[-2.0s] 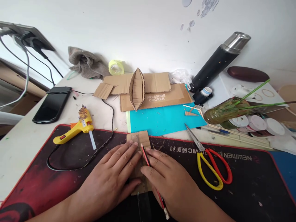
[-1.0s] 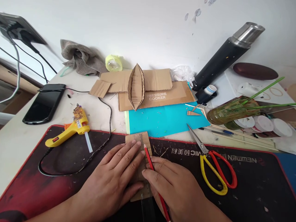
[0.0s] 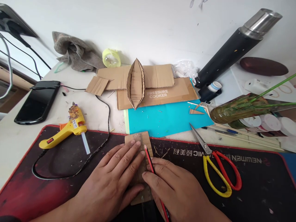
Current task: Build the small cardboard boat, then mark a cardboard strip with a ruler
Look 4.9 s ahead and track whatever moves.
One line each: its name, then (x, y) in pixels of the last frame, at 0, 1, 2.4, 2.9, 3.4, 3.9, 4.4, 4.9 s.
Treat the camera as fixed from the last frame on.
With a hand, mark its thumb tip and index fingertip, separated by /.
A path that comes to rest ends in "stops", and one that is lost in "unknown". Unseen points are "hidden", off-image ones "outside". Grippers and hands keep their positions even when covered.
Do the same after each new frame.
red and black pencil: (157, 185) (161, 186) (159, 181) (161, 167) (161, 165) (161, 165) (160, 162) (160, 163)
clear plastic ruler: (143, 186) (143, 181) (142, 185) (141, 177) outside outside outside outside
left hand: (139, 178)/(146, 153) (142, 179)/(146, 153) (142, 187)/(143, 159) (143, 192)/(143, 155) outside/(138, 193) outside/(136, 203) outside/(137, 203) outside/(137, 205)
right hand: (149, 186)/(141, 176) (157, 181)/(142, 174) (156, 178)/(141, 168) (156, 166)/(145, 160) (155, 165)/(145, 163) (155, 166)/(145, 164) (153, 165)/(144, 161) (153, 165)/(142, 162)

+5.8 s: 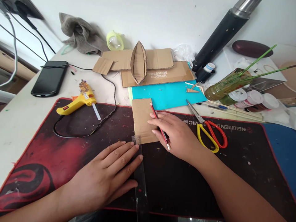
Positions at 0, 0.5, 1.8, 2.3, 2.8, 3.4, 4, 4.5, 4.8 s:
red and black pencil: (160, 125) (159, 126) (167, 129) (163, 131) (163, 131) (161, 131) stops
right hand: (154, 128)/(146, 125) (154, 128)/(146, 124) (161, 125)/(151, 126) (157, 128)/(148, 129) (157, 129)/(148, 129) (155, 129)/(146, 130) stops

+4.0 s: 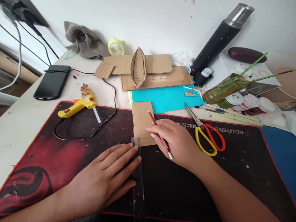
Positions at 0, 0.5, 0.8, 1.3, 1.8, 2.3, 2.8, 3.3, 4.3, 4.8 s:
red and black pencil: (160, 134) (159, 134) (159, 134) (171, 140) (175, 133) (177, 130) (181, 126) (176, 126) stops
right hand: (153, 132)/(146, 133) (153, 133)/(146, 133) (153, 133)/(145, 133) (154, 138)/(145, 139) (158, 125)/(158, 143) (164, 120)/(155, 130) (168, 113)/(165, 135) (163, 114)/(162, 135) stops

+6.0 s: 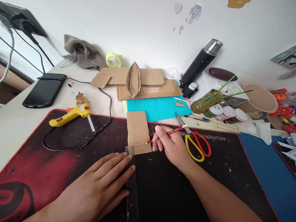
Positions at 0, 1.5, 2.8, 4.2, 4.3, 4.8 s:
red and black pencil: (166, 134) (164, 140) (160, 143) stops
right hand: (155, 124)/(154, 142) (150, 132)/(149, 150) (146, 138)/(145, 153) (147, 135)/(145, 150) stops

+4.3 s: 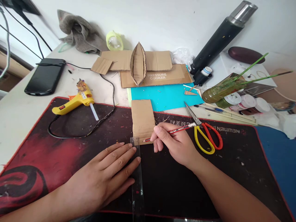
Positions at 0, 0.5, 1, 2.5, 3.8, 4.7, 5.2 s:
right hand: (154, 125)/(152, 141) (153, 125)/(152, 142) (153, 125)/(151, 141) (150, 129)/(148, 142) (151, 128)/(148, 142) (151, 129)/(149, 143) (155, 131)/(149, 138)

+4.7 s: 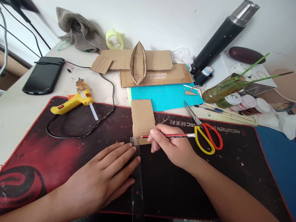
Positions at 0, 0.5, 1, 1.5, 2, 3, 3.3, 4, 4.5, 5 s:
red and black pencil: (167, 136) (171, 138) (164, 147) (172, 146) (162, 138) (159, 133) stops
clear plastic ruler: (136, 177) (136, 176) (135, 153) (135, 138) (135, 136) (135, 134) stops
left hand: (130, 174)/(140, 160) (131, 174)/(140, 160) (129, 152)/(137, 134) (135, 137)/(140, 120) (137, 137)/(141, 117) (134, 133)/(141, 117) stops
right hand: (151, 129)/(149, 143) (155, 131)/(149, 139) (147, 142)/(141, 144) (155, 140)/(147, 141) (151, 132)/(145, 125) stops

